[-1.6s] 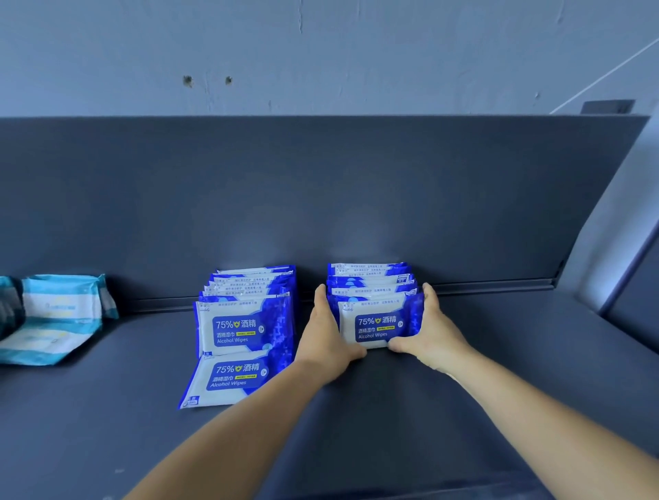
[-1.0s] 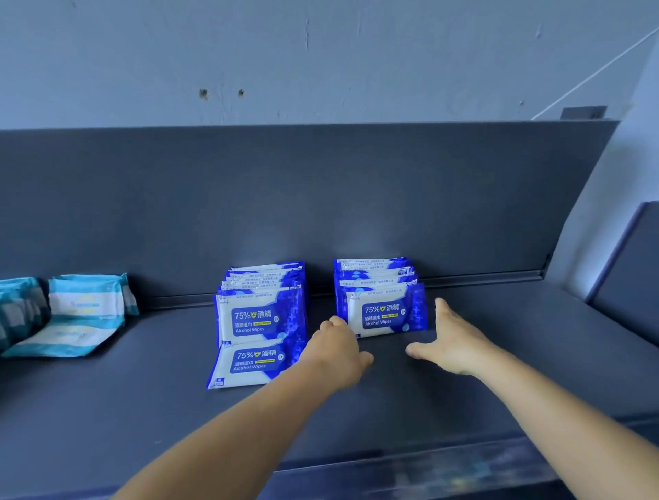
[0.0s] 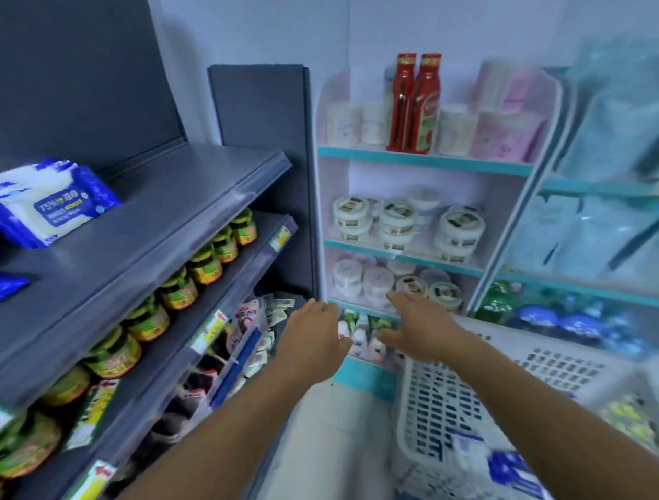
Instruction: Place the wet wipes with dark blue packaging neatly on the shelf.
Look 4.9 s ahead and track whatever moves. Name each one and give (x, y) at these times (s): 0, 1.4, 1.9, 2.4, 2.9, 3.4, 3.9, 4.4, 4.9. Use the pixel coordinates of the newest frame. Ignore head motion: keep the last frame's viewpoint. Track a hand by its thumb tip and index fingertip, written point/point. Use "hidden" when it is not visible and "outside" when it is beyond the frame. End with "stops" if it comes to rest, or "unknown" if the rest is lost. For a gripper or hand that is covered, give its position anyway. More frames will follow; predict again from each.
bunch of dark blue wipe packs: hidden (490, 479) (488, 480) (486, 416) (485, 422) (483, 416) (480, 419) (484, 397) (462, 386)
left hand: (353, 330)/(336, 304) (477, 475)/(475, 432) (478, 457)/(467, 442) (451, 402)/(455, 414) (465, 394)/(451, 388) (459, 392)/(456, 376) (475, 416)/(458, 390) (469, 400)/(467, 392) (449, 392)/(444, 383)
right hand: (372, 330)/(385, 297) (525, 494)/(512, 455) (519, 473)/(513, 460) (490, 440)/(482, 427) (506, 447)/(495, 410) (507, 431)/(497, 406) (491, 454)/(487, 405) (498, 395)/(504, 385) (465, 448)/(467, 416)

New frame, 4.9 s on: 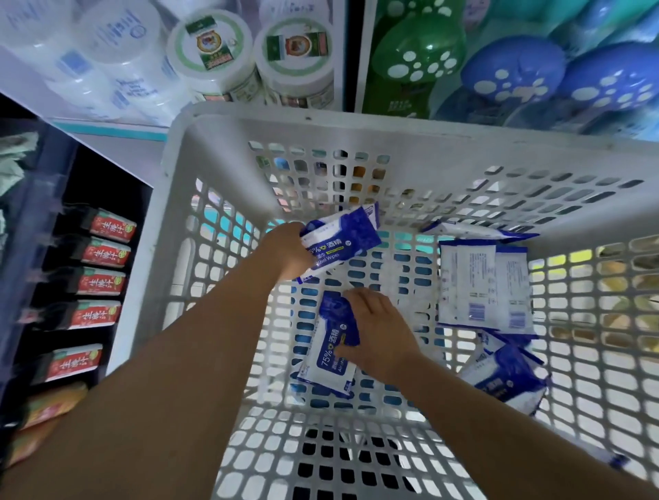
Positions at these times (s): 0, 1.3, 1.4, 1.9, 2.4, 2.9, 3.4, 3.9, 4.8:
bunch of dark blue wipe packs: (338, 240) (369, 270) (372, 277) (383, 280) (376, 273) (300, 224) hidden hidden hidden
small stack of blue and white wipe packs: (484, 287) (477, 279) (476, 279) (435, 279) (424, 264) (414, 161) hidden hidden hidden
dark blue alcohol wipe pack: (332, 345) (371, 291) (373, 294) (387, 298) hidden hidden hidden hidden hidden
left hand: (313, 258)/(309, 240) (358, 285)/(359, 217) (361, 284)/(361, 231) (367, 284)/(370, 235) (368, 289)/(352, 252) (308, 239)/(243, 158) unknown
right hand: (332, 341)/(343, 285) (459, 283)/(538, 262) (457, 282)/(537, 258) (428, 299)/(468, 260) (428, 282)/(446, 270) (417, 205)/(432, 166) unknown

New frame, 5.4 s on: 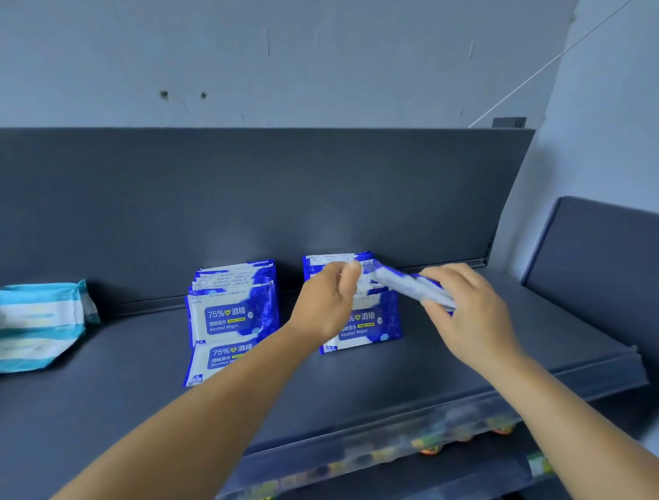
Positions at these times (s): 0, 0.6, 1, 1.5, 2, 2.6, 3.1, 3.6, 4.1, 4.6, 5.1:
small stack of blue and white wipe packs: (415, 288) (378, 366) (368, 359) (366, 335) (362, 323) (361, 325) (363, 329) (362, 329) (358, 322) (362, 324) (356, 325)
left hand: (359, 261)/(355, 273) (349, 368)/(329, 343) (333, 355)/(313, 346) (347, 354)/(318, 298) (350, 344)/(303, 303) (357, 342)/(324, 299) (352, 351)/(309, 289) (339, 345)/(315, 304) (337, 345)/(309, 296) (346, 347)/(304, 285) (358, 353)/(323, 278)
right hand: (430, 293)/(420, 275) (399, 361)/(411, 332) (380, 361)/(393, 344) (388, 348)/(389, 313) (372, 331)/(405, 292) (365, 342)/(374, 294) (369, 343)/(392, 287) (372, 346)/(386, 312) (370, 342)/(383, 310) (373, 346)/(398, 300) (384, 356)/(419, 308)

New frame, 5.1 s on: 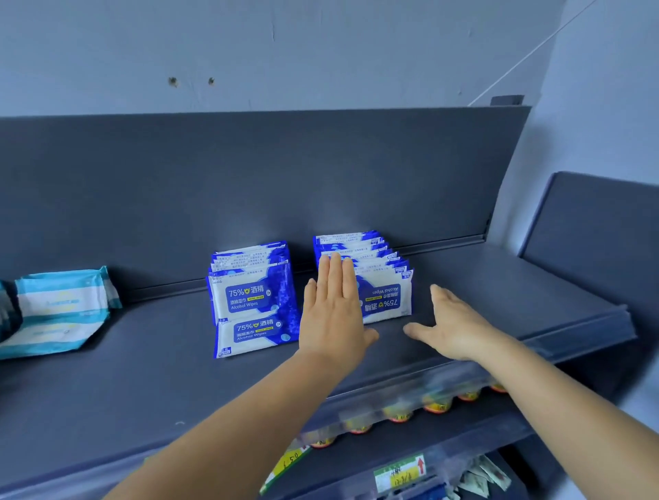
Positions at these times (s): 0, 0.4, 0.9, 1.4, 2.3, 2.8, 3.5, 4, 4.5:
left hand: (378, 320)/(343, 251) (449, 481)/(444, 385) unknown
right hand: (402, 323)/(431, 279) (455, 466)/(504, 398) unknown

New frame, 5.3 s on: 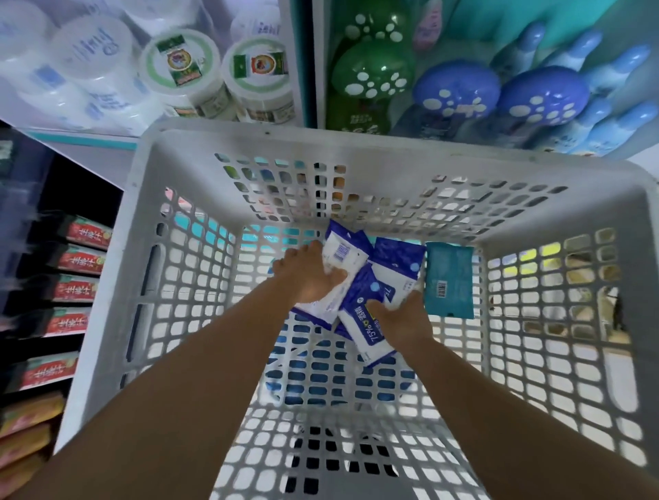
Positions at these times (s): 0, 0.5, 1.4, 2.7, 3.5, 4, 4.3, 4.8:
handful of blue and white wipe packs: (334, 276) (345, 288) hidden hidden hidden hidden hidden hidden
fanned bunch of dark blue wipe packs: (381, 299) (389, 317) hidden hidden hidden hidden hidden hidden
left hand: (345, 272)/(319, 247) (361, 302)/(340, 279) unknown

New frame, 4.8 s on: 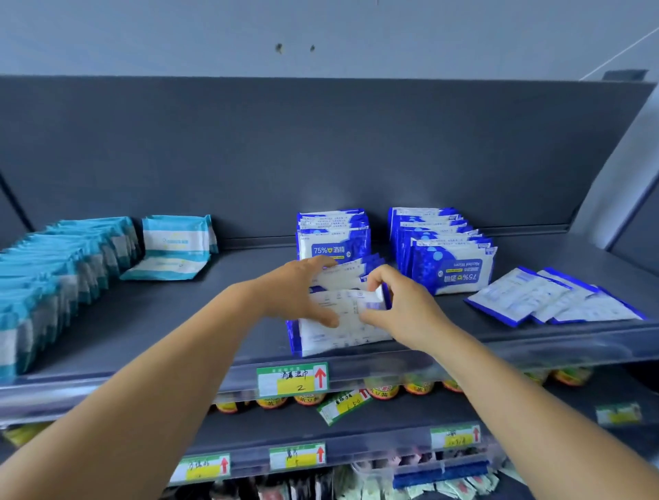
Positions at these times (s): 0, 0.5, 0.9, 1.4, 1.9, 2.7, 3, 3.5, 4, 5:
handful of blue and white wipe packs: (338, 314) (335, 305) (332, 311) (322, 314) (318, 310) (328, 284) (331, 282) (334, 277) (336, 270) (331, 264)
left hand: (342, 319)/(336, 259) (307, 288)/(318, 269) (332, 315)/(328, 267) (310, 322)/(285, 251) (305, 328)/(282, 269) (320, 304)/(289, 230) (324, 309)/(298, 249) (325, 293)/(300, 248) (337, 286)/(299, 229) (325, 289)/(284, 222)
right hand: (359, 313)/(368, 291) (378, 306)/(378, 301) (365, 287)/(364, 286) (335, 337)/(350, 274) (332, 333)/(340, 273) (332, 300)/(348, 253) (335, 310)/(355, 277) (339, 294)/(354, 261) (334, 284)/(381, 235) (333, 281)/(371, 224)

